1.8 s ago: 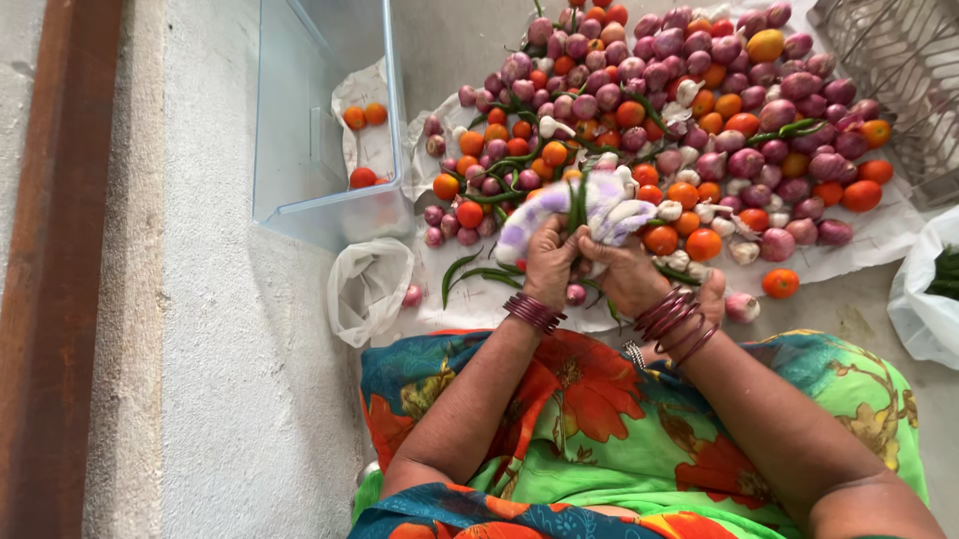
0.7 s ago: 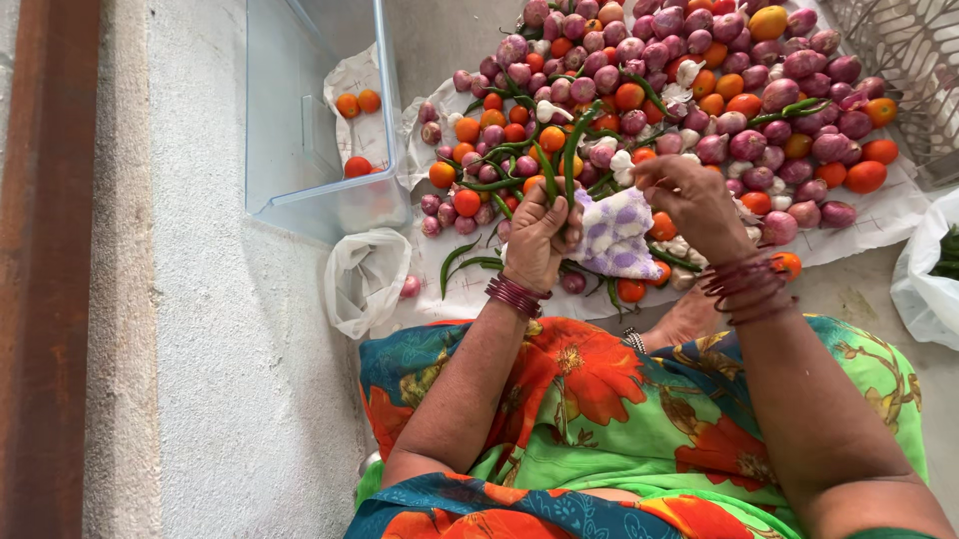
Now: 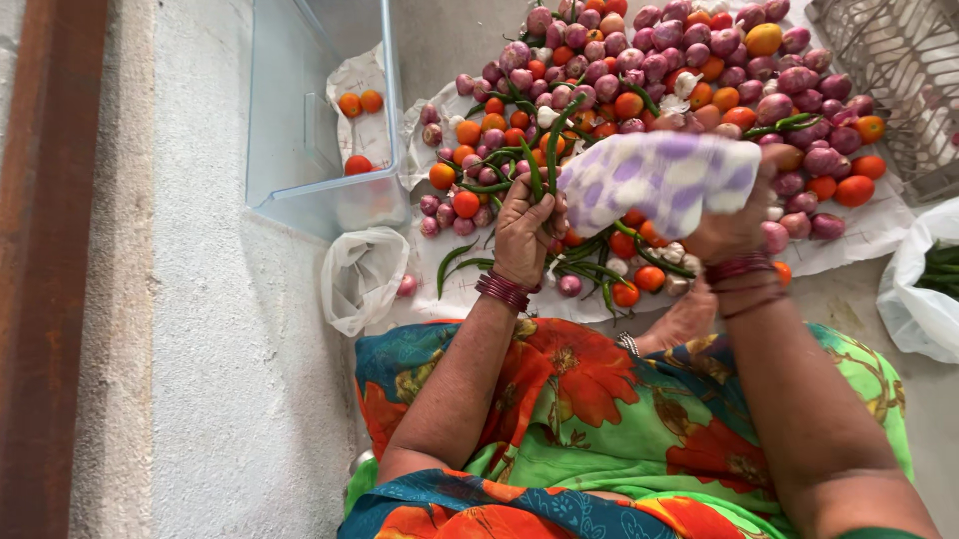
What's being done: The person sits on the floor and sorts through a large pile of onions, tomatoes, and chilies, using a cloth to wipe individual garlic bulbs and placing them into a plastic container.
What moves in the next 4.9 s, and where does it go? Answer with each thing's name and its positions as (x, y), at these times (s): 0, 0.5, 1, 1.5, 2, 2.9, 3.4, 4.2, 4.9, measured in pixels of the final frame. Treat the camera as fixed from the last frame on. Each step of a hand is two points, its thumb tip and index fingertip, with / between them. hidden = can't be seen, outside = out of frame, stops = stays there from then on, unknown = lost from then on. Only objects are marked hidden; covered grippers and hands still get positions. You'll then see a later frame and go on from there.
white cloth with purple dots: (659, 177) (606, 204) (589, 200) (586, 186) (645, 215) (713, 139) (564, 225) (599, 185) (724, 140)
bunch of green chilies: (544, 156) (577, 183) (549, 173) (559, 201) (566, 187) (624, 212) (648, 262) (619, 237) (587, 220)
left hand: (548, 195)/(550, 175) (580, 213)/(580, 197) (544, 199)/(552, 194) (574, 217)/(579, 204) (569, 216)/(571, 204) (611, 232)/(609, 223) (599, 260)/(605, 262) (581, 223)/(590, 211) (546, 210)/(550, 216)
right hand: (726, 164)/(694, 142) (593, 217)/(581, 239) (588, 226)/(592, 213) (605, 209)/(589, 187) (626, 209)/(611, 191) (741, 147)/(704, 129) (624, 198)/(601, 187) (629, 202)/(612, 194) (629, 188)/(619, 176)

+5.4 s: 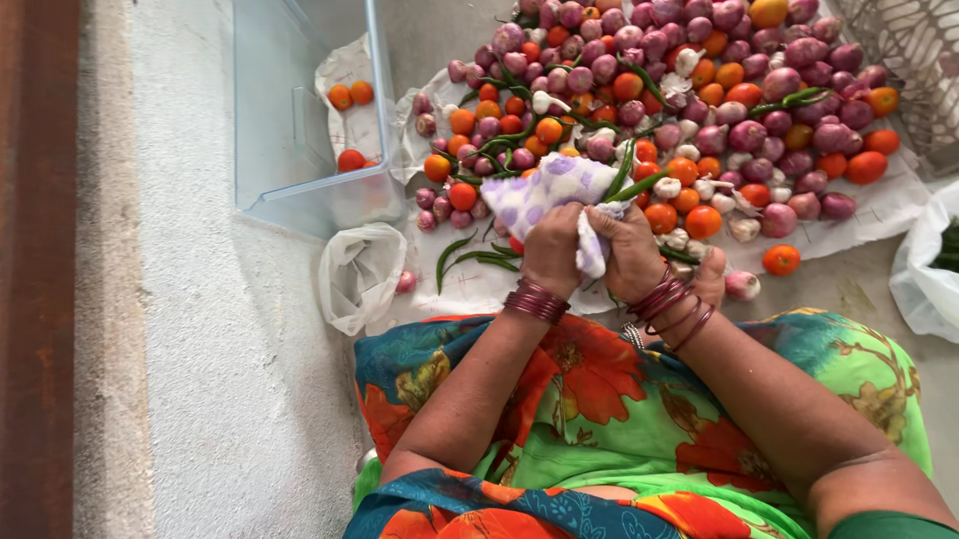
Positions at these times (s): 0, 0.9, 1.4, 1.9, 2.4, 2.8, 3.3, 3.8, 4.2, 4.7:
white cloth with purple dots: (557, 195) (614, 277) (755, 200) (889, 188) (835, 146) (757, 117) (809, 131) (612, 155) (609, 153) (596, 179)
bunch of green chilies: (628, 180) (621, 185) (891, 145) hidden hidden hidden hidden hidden hidden hidden
white garlic bulb: hidden hidden hidden hidden hidden (599, 135) (617, 130) (605, 198) (604, 206) (577, 162)
left hand: (586, 233)/(582, 218) (585, 214)/(592, 225) (569, 232)/(579, 226) (534, 190)/(537, 182) (622, 181)/(644, 155) (630, 166)/(636, 143) (593, 115)/(617, 113) (588, 191)/(588, 185) (582, 199)/(586, 185) (577, 170)/(571, 137)
right hand: (594, 207)/(588, 195) (602, 232)/(581, 206) (829, 165)/(808, 164) (902, 190)/(892, 191) (777, 166)/(776, 165) (739, 160)/(741, 156) (746, 154)/(740, 138) (601, 191)/(610, 157) (631, 159)/(615, 141) (589, 212)/(610, 145)

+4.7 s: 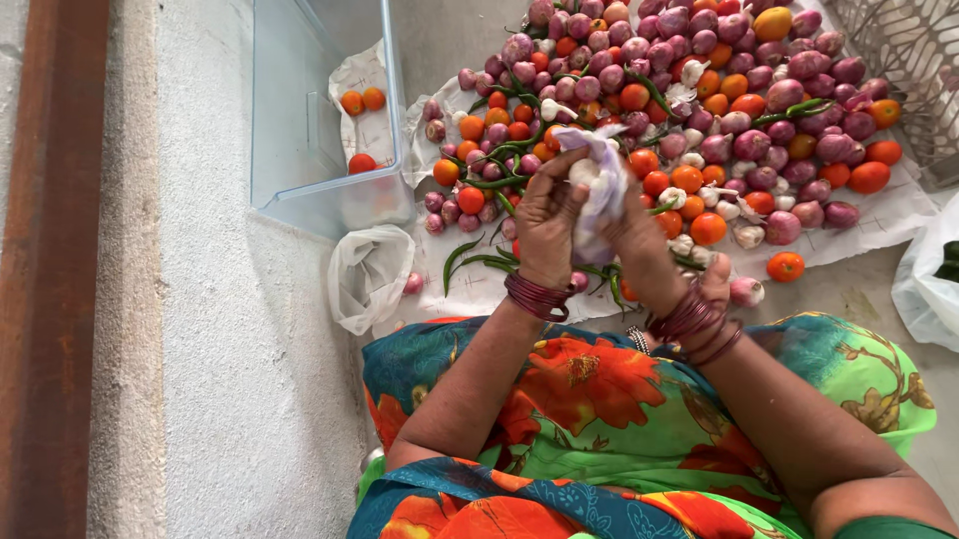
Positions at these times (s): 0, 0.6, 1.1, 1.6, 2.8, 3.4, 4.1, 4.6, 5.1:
white cloth with purple dots: (602, 192) (663, 166) (625, 195) (625, 198) (627, 248) (616, 250) (615, 257) (630, 251) (630, 237)
white garlic bulb: (584, 175) (599, 193) (600, 195) (601, 197) (610, 206) (603, 209) (611, 200) (620, 204) (615, 193)
left hand: (585, 183)/(580, 152) (578, 205)/(592, 176) (598, 207)/(596, 201) (616, 209)/(602, 171) (628, 217)/(619, 182) (591, 187)/(595, 192) (599, 203)/(605, 179) (615, 209)/(615, 180) (614, 213)/(607, 180)
right hand: (595, 223)/(616, 159) (666, 169)/(677, 141) (630, 203)/(623, 183) (634, 187)/(627, 166) (635, 189)/(641, 192) (609, 204)/(618, 199) (607, 216)/(614, 191) (648, 177)/(642, 188) (621, 194)/(629, 188)

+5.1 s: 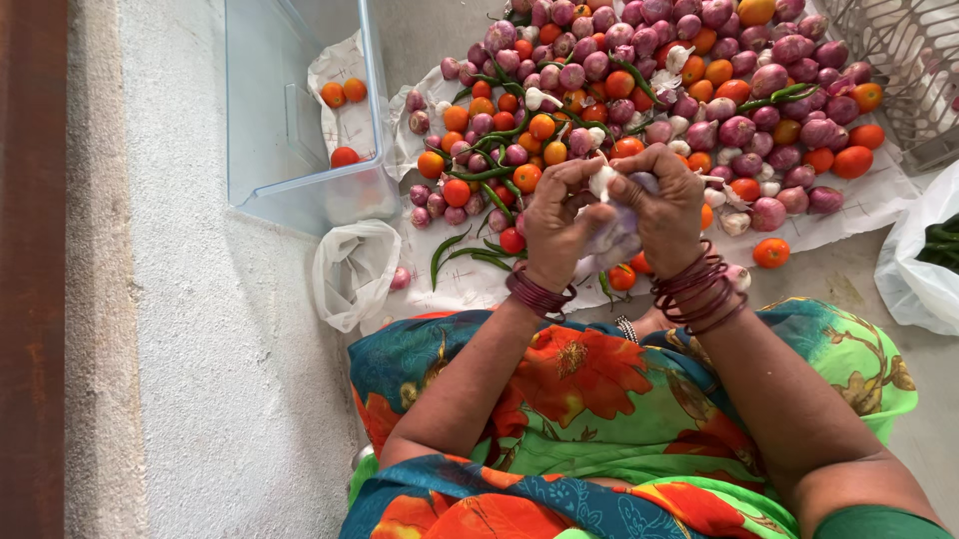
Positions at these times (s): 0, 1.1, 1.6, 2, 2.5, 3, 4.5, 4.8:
white cloth with purple dots: (620, 228) (615, 241) (621, 239) (615, 200) (599, 242) (625, 240) (615, 211) (621, 223)
white garlic bulb: (604, 183) (610, 181) (588, 180) (580, 163) (584, 172) (621, 189) (600, 178) (598, 191)
left hand: (604, 204)/(596, 170) (610, 210)/(601, 171) (577, 188)/(572, 161) (590, 192)/(579, 161) (589, 192)/(577, 153) (623, 205)/(609, 167) (581, 183)/(588, 169) (582, 182)/(593, 168)
right hand: (611, 183)/(618, 177) (610, 190)/(612, 155) (653, 156)/(643, 153) (602, 207)/(618, 165) (625, 169)/(602, 175) (639, 173)/(634, 170) (580, 196)/(602, 159) (616, 170)/(622, 174)

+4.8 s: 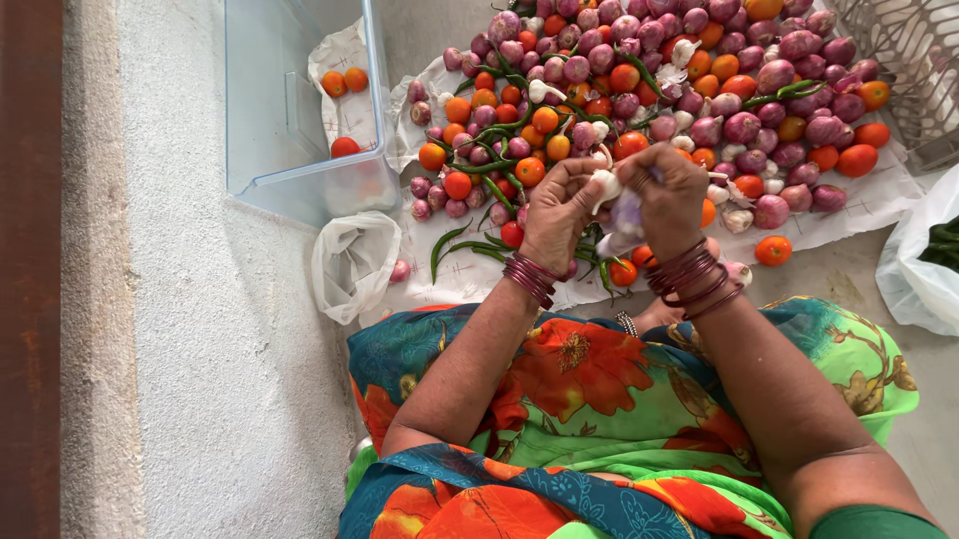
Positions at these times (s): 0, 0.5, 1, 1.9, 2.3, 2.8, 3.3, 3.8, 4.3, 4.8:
white cloth with purple dots: (626, 219) (618, 207) (620, 242) (641, 213) (636, 211) (635, 209) (796, 132) (803, 125) (675, 129) (661, 165)
white garlic bulb: (604, 186) (597, 179) (589, 173) hidden hidden hidden hidden hidden hidden hidden
white garlic bulb: hidden hidden hidden (588, 157) (588, 157) (588, 157) (588, 157) (585, 150) (580, 141) (611, 157)
small translucent plastic bag: (355, 265) (355, 265) (355, 265) (355, 265) (356, 254) (348, 242) stops
left hand: (588, 176)/(599, 163) (578, 171)/(598, 172) (598, 212)/(580, 132) (365, 308)/(353, 305) (346, 233)/(344, 235) (380, 265)/(364, 210) (460, 185)/(462, 173) (594, 172)/(610, 153) (567, 146)/(571, 130) (600, 166)/(594, 146)
right hand: (623, 166)/(628, 170) (587, 193)/(614, 165) (605, 204)/(605, 181) (657, 144)/(658, 157) (648, 145)/(649, 155) (631, 160)/(635, 162) (924, 68)/(899, 83) (922, 70)/(894, 68) (685, 133)/(705, 92) (720, 116)/(686, 114)

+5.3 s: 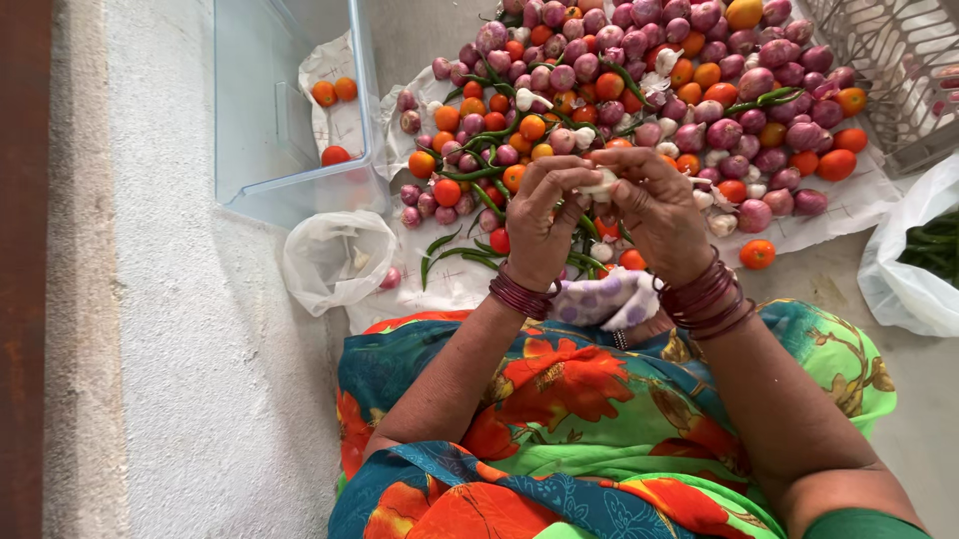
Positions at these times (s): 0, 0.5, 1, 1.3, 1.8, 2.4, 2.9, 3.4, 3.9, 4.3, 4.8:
white garlic bulb: (598, 184) (610, 183) (596, 177) (605, 182) (589, 180) (592, 186) (592, 182) (610, 189) (578, 186) (548, 180) (574, 186)
left hand: (588, 190)/(592, 172) (605, 195)/(601, 151) (599, 189)/(590, 146) (615, 200)/(596, 158) (599, 190)/(577, 150) (599, 196)/(595, 160) (610, 198)/(590, 159) (599, 184)/(591, 176) (588, 181)/(579, 165) (528, 160)/(553, 161) (574, 179)/(582, 167)
right hand: (622, 182)/(604, 155) (598, 196)/(619, 168) (610, 193)/(614, 148) (619, 166)/(625, 166) (647, 152)/(623, 156) (647, 143)/(639, 159) (601, 166)/(595, 153) (626, 159)/(615, 177) (583, 178)/(588, 176) (660, 154)/(648, 174) (583, 178)/(598, 178)

